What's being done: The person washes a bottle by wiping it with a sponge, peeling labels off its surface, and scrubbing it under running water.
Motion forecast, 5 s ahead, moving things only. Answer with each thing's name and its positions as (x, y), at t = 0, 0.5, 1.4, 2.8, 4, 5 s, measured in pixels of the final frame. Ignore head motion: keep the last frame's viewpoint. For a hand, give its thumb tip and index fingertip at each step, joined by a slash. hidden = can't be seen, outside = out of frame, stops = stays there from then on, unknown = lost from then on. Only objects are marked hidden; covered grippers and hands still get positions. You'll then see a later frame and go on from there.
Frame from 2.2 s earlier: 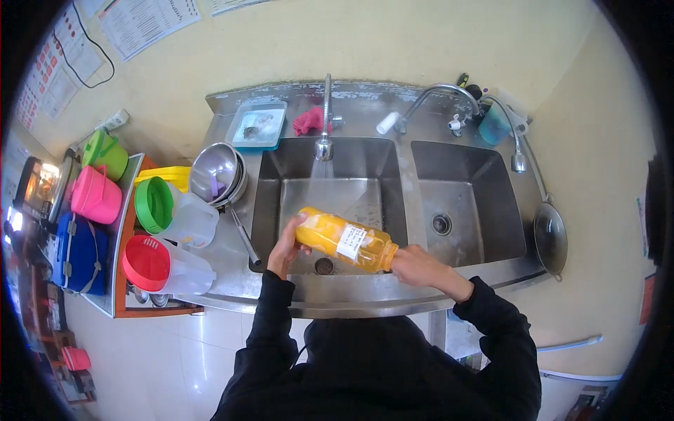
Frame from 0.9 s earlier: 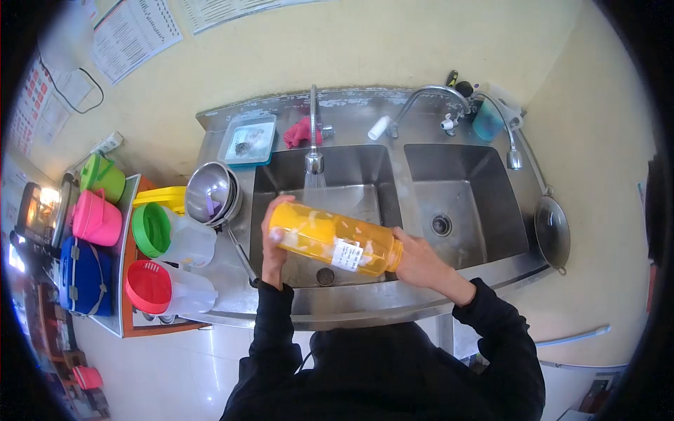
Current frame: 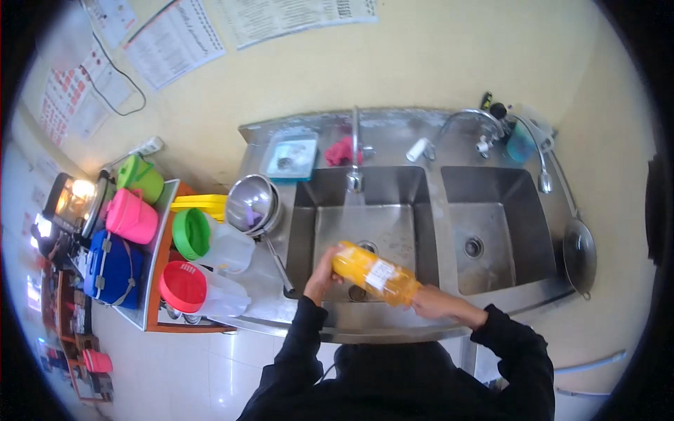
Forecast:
orange translucent plastic bottle: (375, 274) (372, 270) (376, 244) (347, 241) (356, 240) (371, 244)
metal spoon: hidden hidden hidden (392, 228) (409, 243) hidden
yellow sponge: (353, 262) (351, 259) (341, 236) (317, 250) (329, 239) (343, 243)
left hand: (339, 244)/(349, 254) (337, 239)/(347, 251) (368, 249)/(353, 211) (302, 249)/(308, 235) (307, 246)/(322, 228) (334, 241)/(335, 224)
right hand: (410, 304)/(404, 300) (415, 301)/(410, 296) (385, 240)/(374, 236) (406, 226)/(399, 224) (408, 246)/(401, 247) (421, 248)/(418, 250)

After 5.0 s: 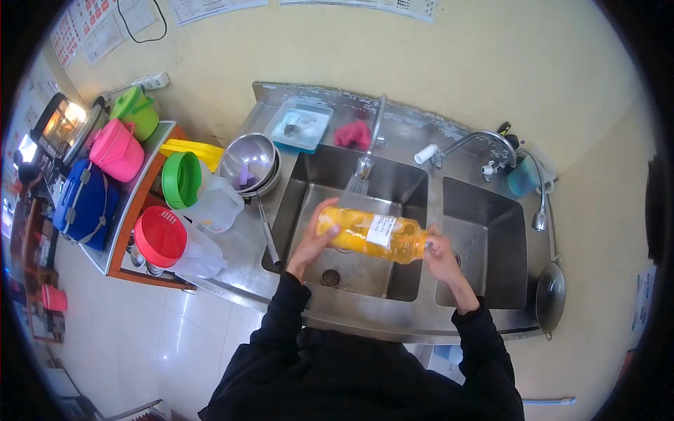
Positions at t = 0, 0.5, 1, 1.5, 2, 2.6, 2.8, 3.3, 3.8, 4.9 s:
orange translucent plastic bottle: (372, 234) (382, 235) (382, 235) (371, 238) (380, 232) (357, 241) (353, 233) (351, 226) (347, 229) (340, 228)
yellow sponge: (343, 226) (352, 229) (360, 226) (348, 235) (357, 227) (340, 242) (339, 233) (357, 228) (358, 240) (361, 247)
left hand: (336, 221)/(339, 205) (341, 243)/(345, 207) (341, 230)/(342, 203) (336, 219)/(338, 211) (352, 244)/(344, 203) (328, 216)/(334, 221) (313, 209)/(322, 212) (340, 212)/(335, 206) (338, 218)/(349, 214) (336, 230)/(337, 220)
right hand: (419, 250)/(417, 251) (427, 242)/(421, 238) (422, 243)/(415, 238) (417, 254)/(410, 254) (418, 246)/(412, 240) (416, 260)/(403, 258) (406, 258)/(397, 252) (404, 278)/(392, 261) (399, 282)/(389, 268) (389, 264)/(384, 264)

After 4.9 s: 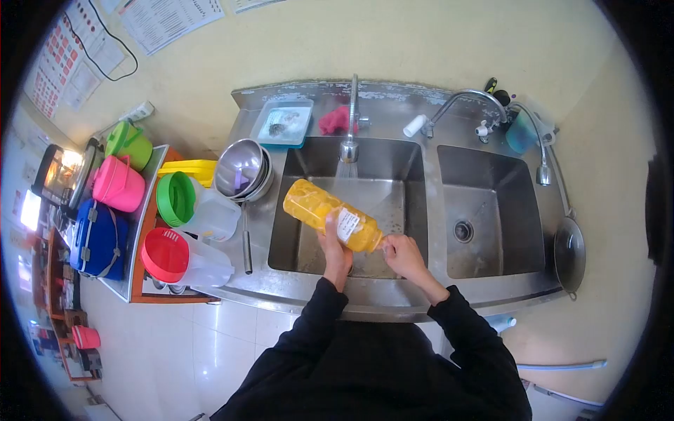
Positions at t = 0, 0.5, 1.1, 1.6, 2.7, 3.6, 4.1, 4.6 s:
orange translucent plastic bottle: (333, 216) (332, 219) (343, 212) (329, 208) (318, 221) (313, 239) stops
metal spoon: (381, 241) (384, 243) hidden hidden (296, 184) (339, 161) (352, 201) (354, 202)
yellow sponge: (357, 232) (360, 230) (369, 236) (359, 219) (340, 219) (335, 242) stops
left hand: (327, 218)/(329, 208) (316, 224)/(328, 208) (327, 216)/(346, 203) (322, 209)/(330, 197) (301, 213)/(318, 208) (297, 232)/(314, 228) stops
right hand: (388, 244)/(383, 245) (394, 245)/(385, 249) (382, 248)/(380, 255) (381, 237)/(386, 240) (336, 182)/(334, 184) (342, 184)/(338, 186) (367, 216)/(372, 216) (364, 213)/(354, 210)

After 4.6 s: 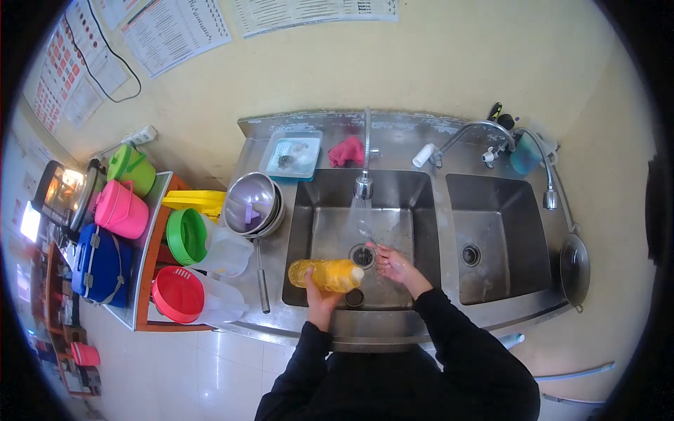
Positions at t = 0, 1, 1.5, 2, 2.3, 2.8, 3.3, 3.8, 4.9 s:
orange translucent plastic bottle: (326, 275) (323, 276) (324, 275) (324, 275) (321, 277) (322, 278) (325, 269) (337, 258) (344, 248)
metal spoon: (370, 238) (350, 203) (362, 233) (352, 201) (360, 217) (308, 208) (259, 210) stops
yellow sponge: (349, 275) (344, 277) (346, 275) (346, 276) (343, 277) (344, 277) (349, 268) (366, 254) (386, 256)
left hand: (309, 268)/(327, 262) (306, 269)/(323, 264) (306, 267)/(324, 262) (306, 268)/(324, 262) (302, 271)/(320, 264) (305, 271)/(323, 265) (307, 263)/(326, 255) (318, 251)/(339, 242) (327, 241)/(340, 233)
right hand: (379, 247)/(368, 245) (351, 215)/(347, 214) (368, 246)/(365, 247) (354, 215)/(351, 215) (361, 226)/(355, 225) (331, 219)/(321, 210) (298, 211)/(292, 197) (377, 258)/(382, 248) (398, 264)/(392, 247)

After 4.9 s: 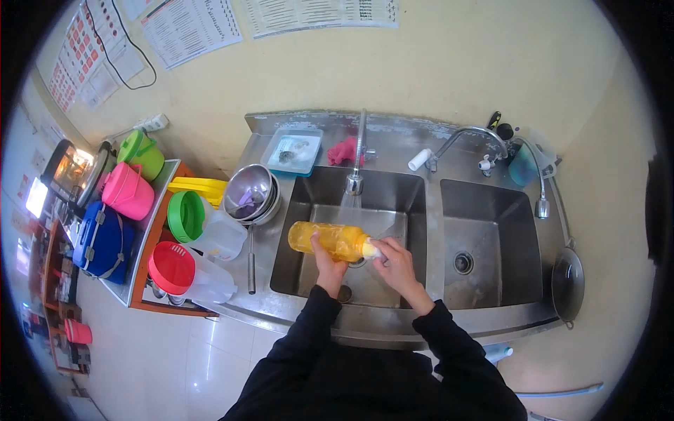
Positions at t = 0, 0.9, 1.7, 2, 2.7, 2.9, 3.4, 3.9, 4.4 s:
orange translucent plastic bottle: (331, 240) (332, 221) (341, 223) (336, 218) (353, 222) (344, 232) (346, 232) (317, 225) (330, 231)
yellow sponge: (366, 248) (364, 257) (372, 257) (372, 250) (384, 244) (375, 253) (380, 255) (404, 249) (390, 240)
left hand: (315, 232)/(329, 226) (324, 222)/(335, 212) (345, 221)/(352, 219) (342, 216)/(348, 212) (341, 223)/(354, 224) (350, 224)/(354, 226) (352, 229)/(351, 226) (333, 235)/(324, 223) (349, 231)/(327, 232)
right hand: (378, 258)/(373, 240) (362, 267)/(359, 256) (379, 262)/(372, 256) (373, 262)/(365, 242) (373, 251)/(372, 244) (380, 268)/(371, 259) (376, 265)/(372, 260) (415, 255)/(412, 252) (390, 252)/(390, 237)

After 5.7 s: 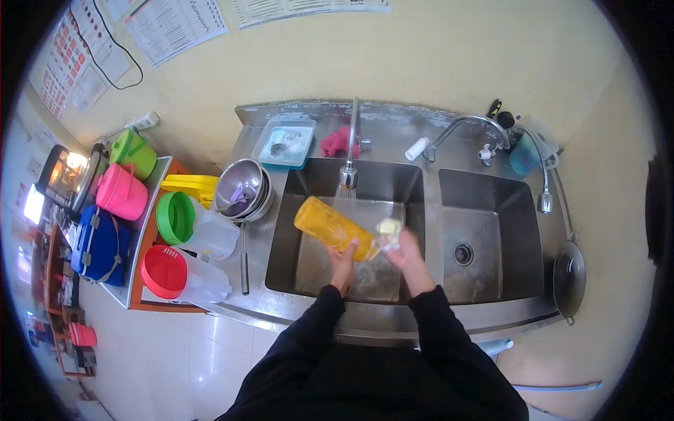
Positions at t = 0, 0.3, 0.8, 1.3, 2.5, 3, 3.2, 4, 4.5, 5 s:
orange translucent plastic bottle: (335, 228) (335, 224) (365, 236) (374, 245) (379, 236) (380, 245) (381, 240) (393, 238) (395, 239) (393, 245)
yellow sponge: (389, 232) (378, 238) (374, 243) (394, 222) (397, 228) (405, 227) (407, 224) (422, 229) (423, 233) (420, 239)
left hand: (352, 239)/(331, 227) (347, 230)/(337, 224) (354, 232)/(373, 233) (366, 233)/(378, 238) (362, 229)/(373, 230) (372, 236)/(369, 229) (372, 235)/(361, 219) (378, 249)/(372, 227) (383, 254)/(377, 230) (380, 259)/(376, 237)
right hand: (393, 223)/(388, 221) (377, 246)/(377, 227) (375, 250)/(364, 234) (385, 228)/(385, 214) (391, 232)/(394, 218) (397, 230)/(395, 224) (384, 233)/(398, 218) (388, 239)/(422, 219) (386, 243)/(425, 222) (386, 248)/(423, 229)

